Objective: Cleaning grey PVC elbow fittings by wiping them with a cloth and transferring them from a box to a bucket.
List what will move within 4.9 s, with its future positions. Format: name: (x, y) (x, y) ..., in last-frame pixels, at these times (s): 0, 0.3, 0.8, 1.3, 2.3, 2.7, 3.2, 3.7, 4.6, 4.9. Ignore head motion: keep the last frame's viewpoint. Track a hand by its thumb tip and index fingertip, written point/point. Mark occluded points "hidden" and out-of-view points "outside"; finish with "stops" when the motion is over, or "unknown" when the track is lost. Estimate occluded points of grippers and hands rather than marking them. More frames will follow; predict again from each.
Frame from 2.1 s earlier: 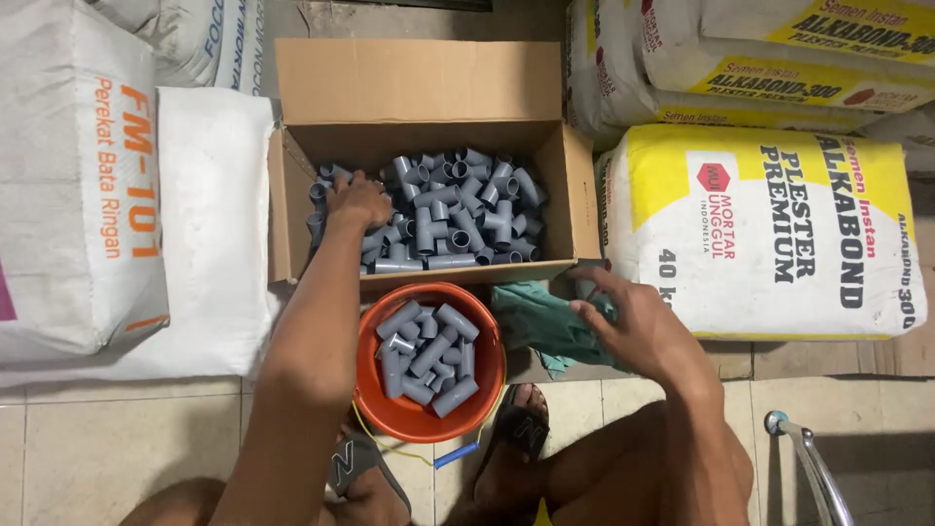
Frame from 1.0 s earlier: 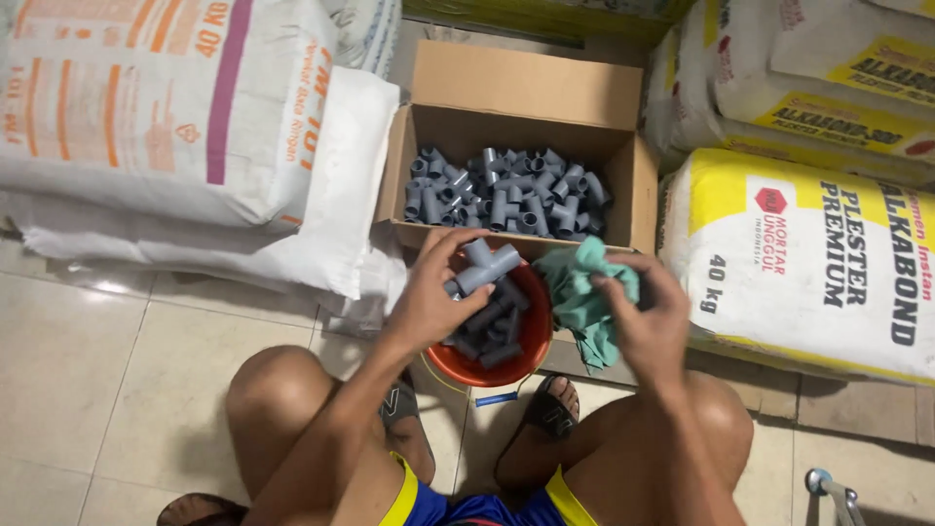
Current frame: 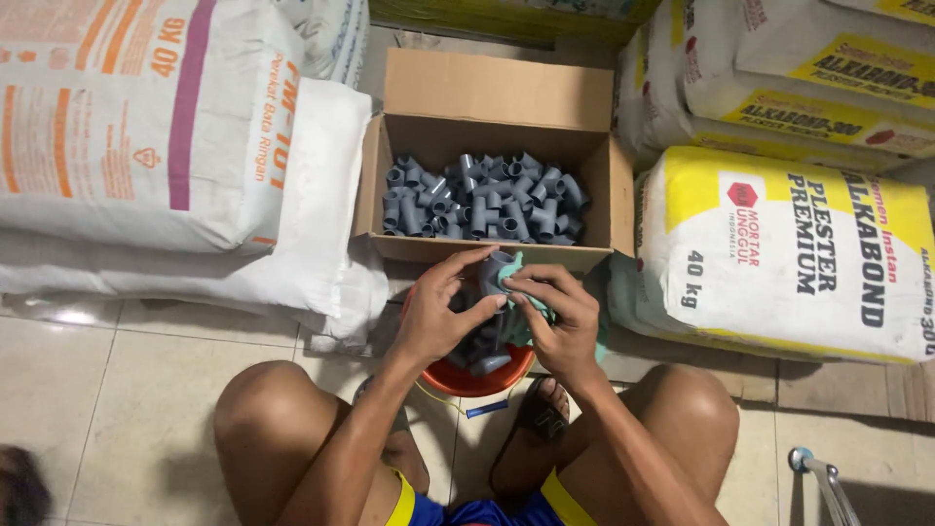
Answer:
grey PVC tee fitting: (494, 273) (484, 281) (491, 279) (496, 292) (499, 284) (501, 281) (500, 272) (495, 295) (491, 273) (488, 270)
green cloth: (538, 304) (539, 298) (542, 308) (533, 299) (541, 307) (559, 316) stops
left hand: (511, 302)/(499, 249) (505, 305)/(491, 254) (511, 297)/(497, 250) (508, 306)/(495, 257) (509, 302)/(498, 251) (516, 308)/(504, 248) (507, 295)/(497, 246) (514, 315)/(501, 276) (499, 290)/(491, 252) (492, 284)/(487, 245)
right hand: (512, 293)/(507, 283) (507, 296)/(492, 281) (522, 286)/(506, 272) (526, 283)/(515, 266) (523, 285)/(516, 268) (523, 285)/(520, 266) (519, 300)/(514, 285) (515, 276)/(506, 266) (513, 285)/(502, 273) (510, 289)/(503, 275)

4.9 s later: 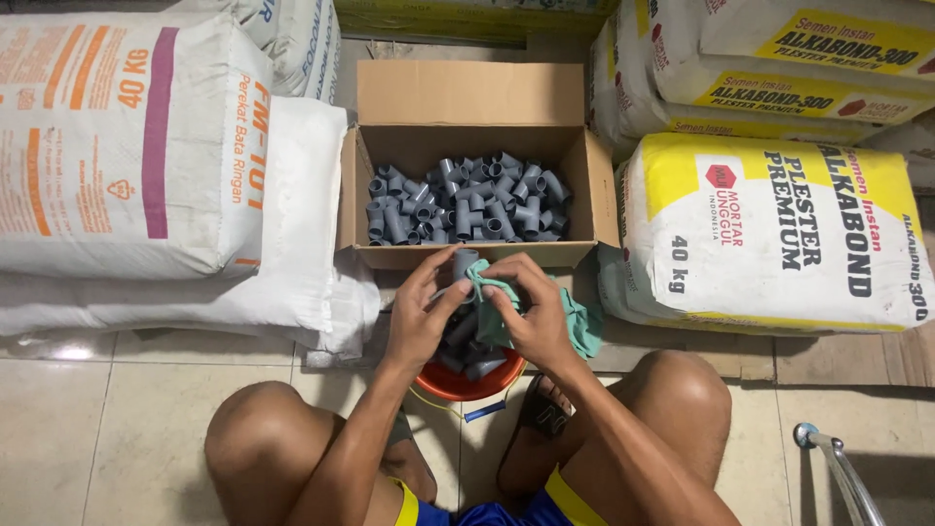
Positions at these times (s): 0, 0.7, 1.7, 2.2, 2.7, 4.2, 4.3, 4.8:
grey PVC tee fitting: (465, 270) (487, 290) (475, 285) (466, 274) (474, 283) (470, 289) (456, 276) (481, 292)
left hand: (469, 283)/(462, 245) (491, 315)/(486, 269) (488, 306)/(475, 258) (480, 294)/(463, 251) (488, 308)/(465, 260) (495, 304)/(484, 266) (474, 288)/(468, 258) (495, 310)/(473, 278)
right hand: (487, 287)/(479, 273) (505, 281)/(487, 265) (494, 284)/(484, 269) (485, 289)/(480, 269) (497, 282)/(488, 271) (498, 278)/(496, 266) (482, 301)/(478, 288) (498, 277)/(489, 266)

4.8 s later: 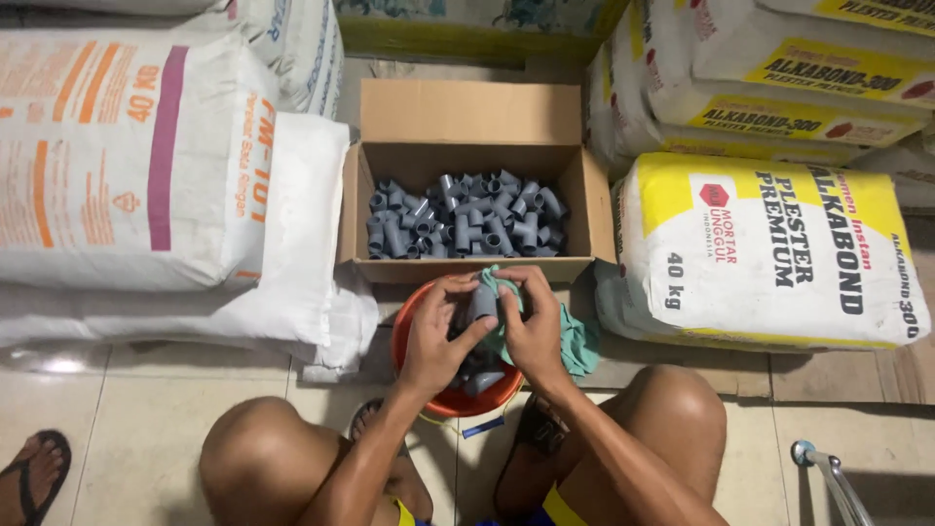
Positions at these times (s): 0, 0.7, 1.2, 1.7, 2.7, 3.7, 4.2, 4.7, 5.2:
grey PVC tee fitting: (484, 302) (463, 284) (481, 291) (474, 289) (472, 290) (482, 296) (471, 286) (466, 292) (474, 290)
left hand: (498, 321)/(475, 289) (484, 301)/(447, 291) (487, 314)/(473, 274) (482, 323)/(472, 274) (448, 293)/(469, 268) (457, 306)/(475, 281) (470, 306)/(464, 270) (455, 289)/(460, 285) (445, 283)/(455, 272)
right hand: (500, 288)/(492, 277) (462, 318)/(467, 313) (502, 295)/(503, 282) (491, 299)/(491, 271) (479, 303)/(487, 278) (489, 309)/(485, 279) (482, 307)/(480, 279) (475, 310)/(479, 293) (487, 302)/(483, 279)

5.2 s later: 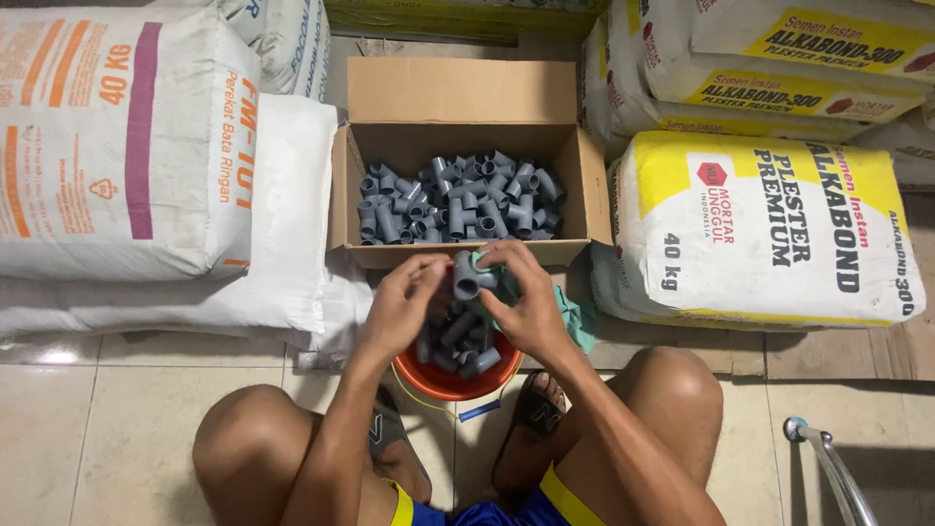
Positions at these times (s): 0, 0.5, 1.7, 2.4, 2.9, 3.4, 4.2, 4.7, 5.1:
grey PVC tee fitting: (469, 276) (463, 275) (453, 277) (451, 268) (450, 273) (444, 261) (452, 268) (454, 261) (460, 265)
green cloth: (546, 304) (536, 303) (529, 298) (536, 309) (543, 307) (542, 307) (552, 307) stops
left hand: (439, 269)/(450, 258) (444, 286)/(464, 254) (460, 289)/(468, 257) (464, 284)/(445, 248) (460, 291)/(445, 240) (454, 273)/(433, 234) (461, 281)/(445, 244) (432, 268)/(435, 258) (442, 277)/(445, 253)
right hand: (482, 288)/(478, 265) (476, 291)/(478, 269) (482, 279)/(474, 260) (489, 285)/(476, 275) (480, 298)/(464, 291) (482, 284)/(479, 269) (475, 290)/(477, 267) (492, 277)/(482, 255) (487, 281)/(483, 262)

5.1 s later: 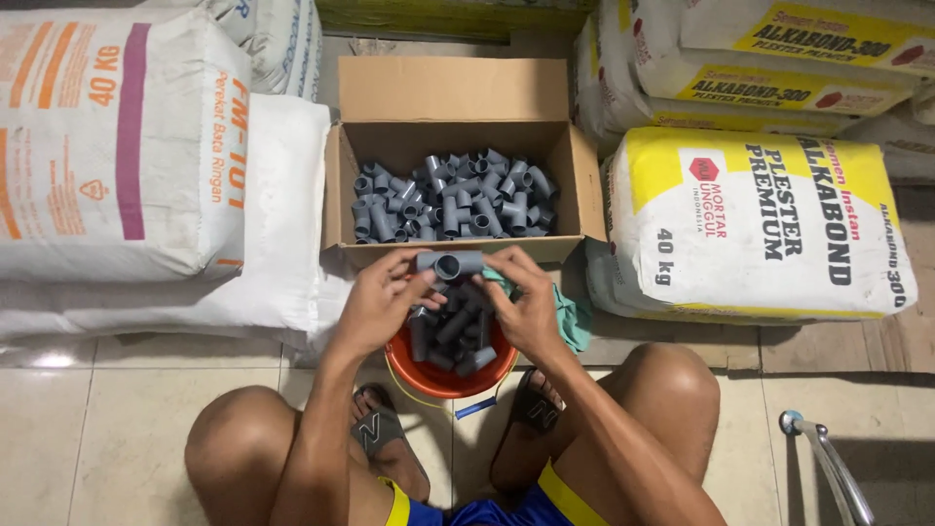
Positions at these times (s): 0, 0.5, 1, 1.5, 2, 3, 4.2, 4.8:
grey PVC tee fitting: (449, 264) (437, 289) (421, 252) (432, 257) (433, 259) (444, 267) (442, 285) (434, 253)
green cloth: (544, 305) (546, 304) (516, 272) (531, 295) (537, 298) (529, 299) (536, 299) (516, 274)
left hand: (431, 276)/(433, 253) (440, 300)/(447, 270) (423, 260)/(388, 225) (433, 266)/(414, 239) (432, 268)/(415, 247) (443, 282)/(430, 261) (443, 301)/(452, 269) (440, 268)/(424, 236)
right hand: (476, 279)/(472, 260) (473, 293)/(457, 278) (503, 250)/(506, 237) (462, 283)/(459, 274) (469, 281)/(467, 263) (480, 276)/(486, 246) (479, 286)/(462, 271) (510, 256)/(500, 233)

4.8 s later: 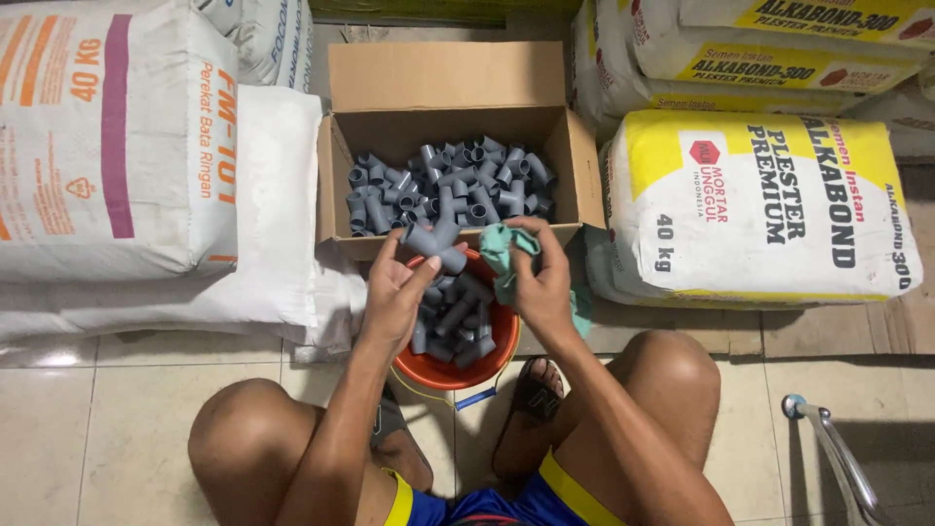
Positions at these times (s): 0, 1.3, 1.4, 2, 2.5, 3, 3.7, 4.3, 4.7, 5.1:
grey PVC tee fitting: (437, 245) (435, 265) (439, 267) (439, 259) (446, 270) (445, 268) (452, 251) (446, 258) stops
green cloth: (520, 267) (544, 295) (545, 296) (541, 295) (543, 296) (548, 303) (538, 293) stops
left hand: (443, 261)/(427, 228) (441, 280)/(440, 254) (447, 282)/(445, 254) (450, 277)/(439, 250) (449, 288)/(442, 249) (412, 258)/(426, 254) (444, 268)/(446, 249) (454, 283)/(436, 248) (428, 251)/(440, 256) (467, 296)/(441, 270)
right hand: (514, 249)/(504, 225) (471, 291)/(478, 257) (474, 288)/(481, 252) (465, 286)/(460, 268) (458, 296)/(462, 300) (475, 290)/(463, 274) (489, 265)/(465, 255) (487, 282)/(468, 272) (492, 274)/(469, 255) (494, 263)/(473, 264)

